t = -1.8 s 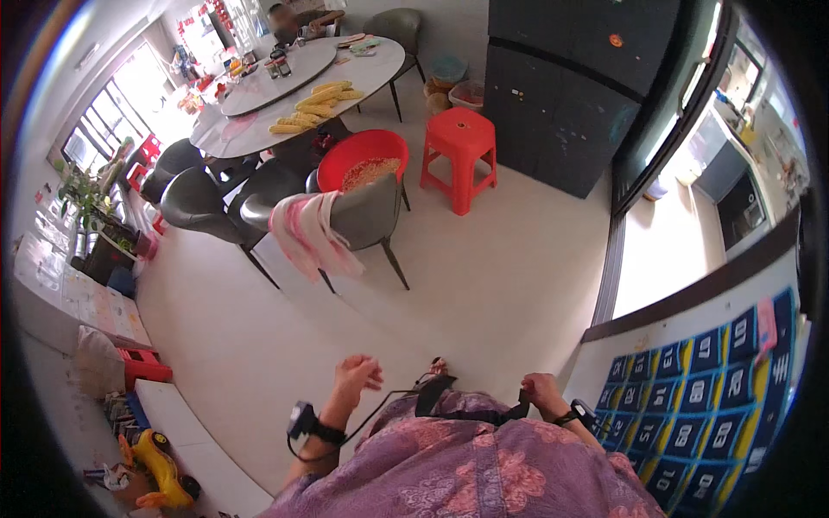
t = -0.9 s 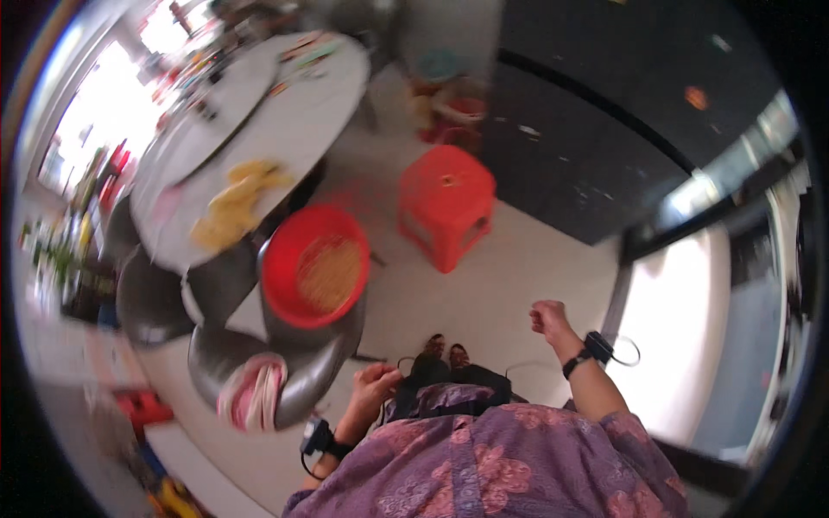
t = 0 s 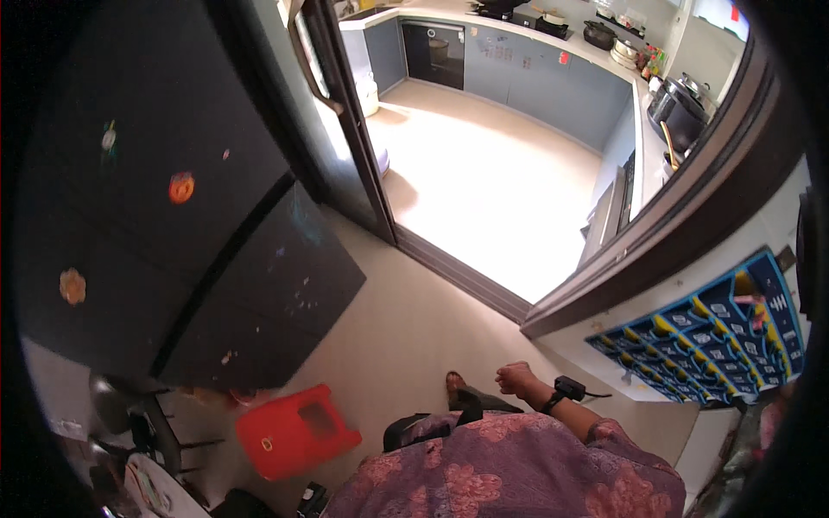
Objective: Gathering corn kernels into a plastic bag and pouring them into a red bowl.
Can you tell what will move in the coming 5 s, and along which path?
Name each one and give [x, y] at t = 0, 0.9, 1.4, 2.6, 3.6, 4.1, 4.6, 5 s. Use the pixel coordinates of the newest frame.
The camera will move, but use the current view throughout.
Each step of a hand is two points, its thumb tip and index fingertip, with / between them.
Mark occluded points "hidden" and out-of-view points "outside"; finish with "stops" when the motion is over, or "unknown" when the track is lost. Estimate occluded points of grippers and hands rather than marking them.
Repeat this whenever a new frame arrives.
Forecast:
left hand: [391, 432]/[391, 432] [425, 131]/[426, 137] [434, 45]/[433, 51] [339, 21]/[340, 23] [274, 32]/[275, 33] [263, 28]/[263, 29] [260, 24]/[260, 25] [245, 30]/[246, 30]
right hand: [493, 378]/[497, 379] [521, 139]/[521, 138] [476, 40]/[477, 40] [348, 19]/[348, 19] [281, 27]/[281, 27] [273, 24]/[273, 25] [273, 25]/[272, 25] [264, 28]/[264, 29]

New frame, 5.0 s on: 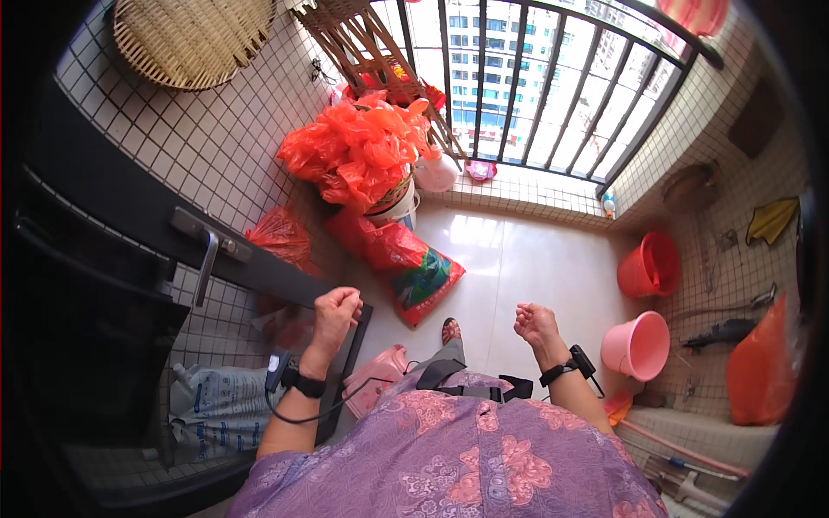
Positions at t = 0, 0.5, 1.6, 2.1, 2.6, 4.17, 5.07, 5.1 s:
red plastic bag: hidden hidden hidden hidden [364, 45] [414, 472] outside outside
left hand: [354, 291]/[360, 290] [377, 103]/[371, 93] [365, 69]/[362, 74] [360, 55]/[354, 56] [359, 44]/[358, 44] [428, 507]/[415, 491] outside outside
right hand: [522, 301]/[517, 301] [503, 160]/[499, 162] [451, 94]/[451, 97] [452, 88]/[451, 91] [459, 82]/[458, 85] [462, 462]/[467, 473] outside outside

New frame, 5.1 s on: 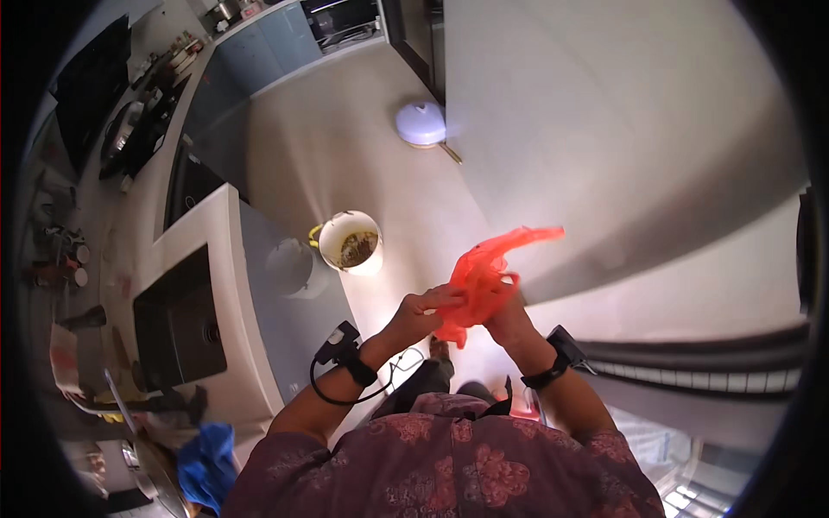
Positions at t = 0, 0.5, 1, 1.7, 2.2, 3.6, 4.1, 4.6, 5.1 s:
red plastic bag: [479, 282] [381, 51] [300, 15] outside outside outside outside outside outside
left hand: [446, 312]/[460, 294] [380, 44]/[361, 35] [271, 10]/[273, 11] outside outside outside outside outside outside
right hand: [478, 286]/[465, 282] [376, 61]/[375, 61] [334, 14]/[331, 16] outside outside outside outside outside outside

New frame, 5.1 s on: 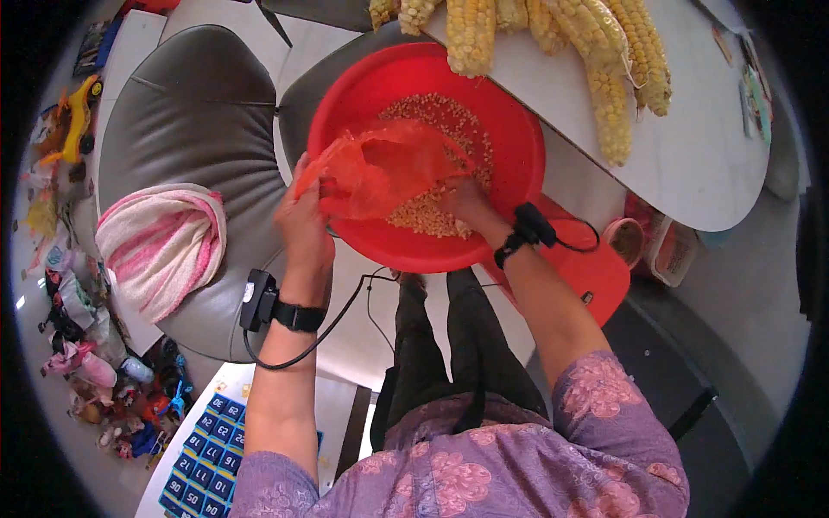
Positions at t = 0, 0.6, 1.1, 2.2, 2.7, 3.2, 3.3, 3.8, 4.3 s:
red plastic bag: [378, 171] [351, 176] [341, 163] [313, 154] [312, 100] [329, 87] [332, 93] [336, 110] [340, 66]
loose corn kernels: [438, 201] [435, 151] [428, 156] [435, 142] [411, 172] [410, 174] [409, 177] [438, 144] [403, 182]
left hand: [313, 175]/[307, 152] [311, 181]/[319, 159] [275, 167]/[284, 141] [266, 137]/[290, 120] [231, 73]/[256, 52] [246, 71]/[278, 52] [249, 75]/[283, 56] [260, 117]/[293, 98] [227, 65]/[258, 35]
right hand: [442, 201]/[443, 191] [369, 151]/[363, 151] [417, 198]/[424, 176] [349, 139]/[349, 135] [396, 172]/[426, 147] [390, 171]/[391, 159] [398, 167]/[398, 159] [345, 115]/[345, 113] [417, 132]/[432, 116]

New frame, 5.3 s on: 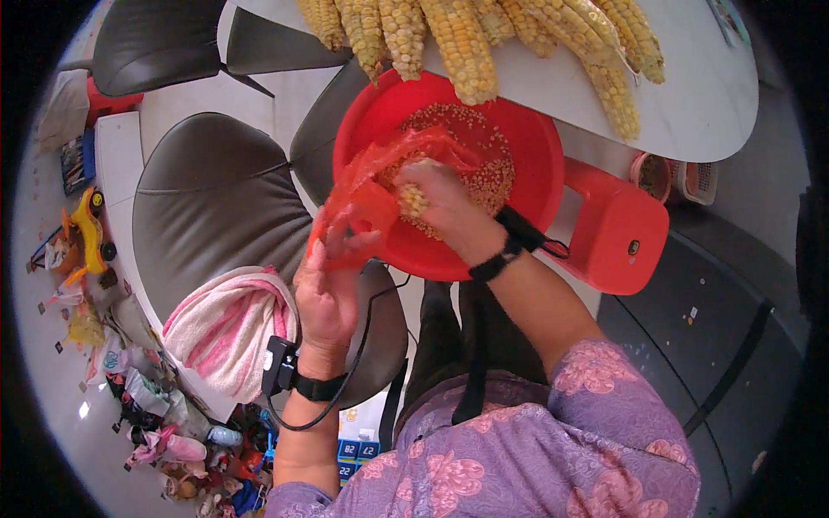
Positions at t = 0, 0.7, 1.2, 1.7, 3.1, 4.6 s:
red plastic bag: [376, 188] [386, 183] [382, 182] [377, 185] [367, 185] [389, 164]
loose corn kernels: [414, 198] [438, 198] [438, 200] [444, 159] [402, 207] [477, 157]
left hand: [307, 241]/[328, 202] [301, 226]/[319, 188] [292, 224]/[310, 187] [325, 242]/[344, 206] [307, 237]/[327, 202] [375, 195]/[388, 187]
right hand: [396, 172]/[396, 165] [444, 214]/[457, 177] [435, 209]/[435, 198] [376, 168]/[367, 160] [383, 180]/[382, 170] [398, 217]/[401, 214]

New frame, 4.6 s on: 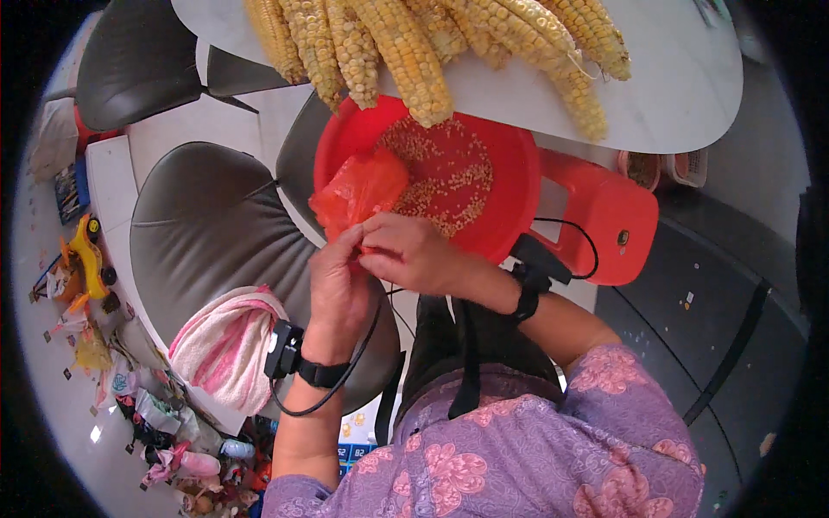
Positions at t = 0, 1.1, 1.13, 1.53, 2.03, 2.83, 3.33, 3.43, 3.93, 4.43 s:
red plastic bag: [360, 194] [307, 183] [305, 188] [346, 156] [382, 158] [363, 184] [353, 176] [360, 174] [368, 179] [369, 190]
loose corn kernels: [443, 181] [409, 191] [407, 194] [416, 208] [412, 213] [396, 229] [413, 195] [414, 193] [418, 217] [412, 215]
left hand: [349, 224]/[362, 215] [229, 260]/[253, 257] [228, 261]/[252, 257] [289, 181]/[313, 169] [321, 186]/[331, 164] [341, 220]/[340, 194] [296, 191]/[298, 168] [301, 194]/[301, 170] [307, 207]/[308, 182] [310, 222]/[311, 199]
right hand: [372, 245]/[374, 241] [381, 205]/[387, 202] [385, 211]/[392, 208] [395, 175]/[393, 158] [418, 238]/[418, 230] [365, 155]/[357, 152] [369, 213]/[358, 192] [370, 199]/[359, 172] [426, 231]/[431, 222] [409, 242]/[409, 235]

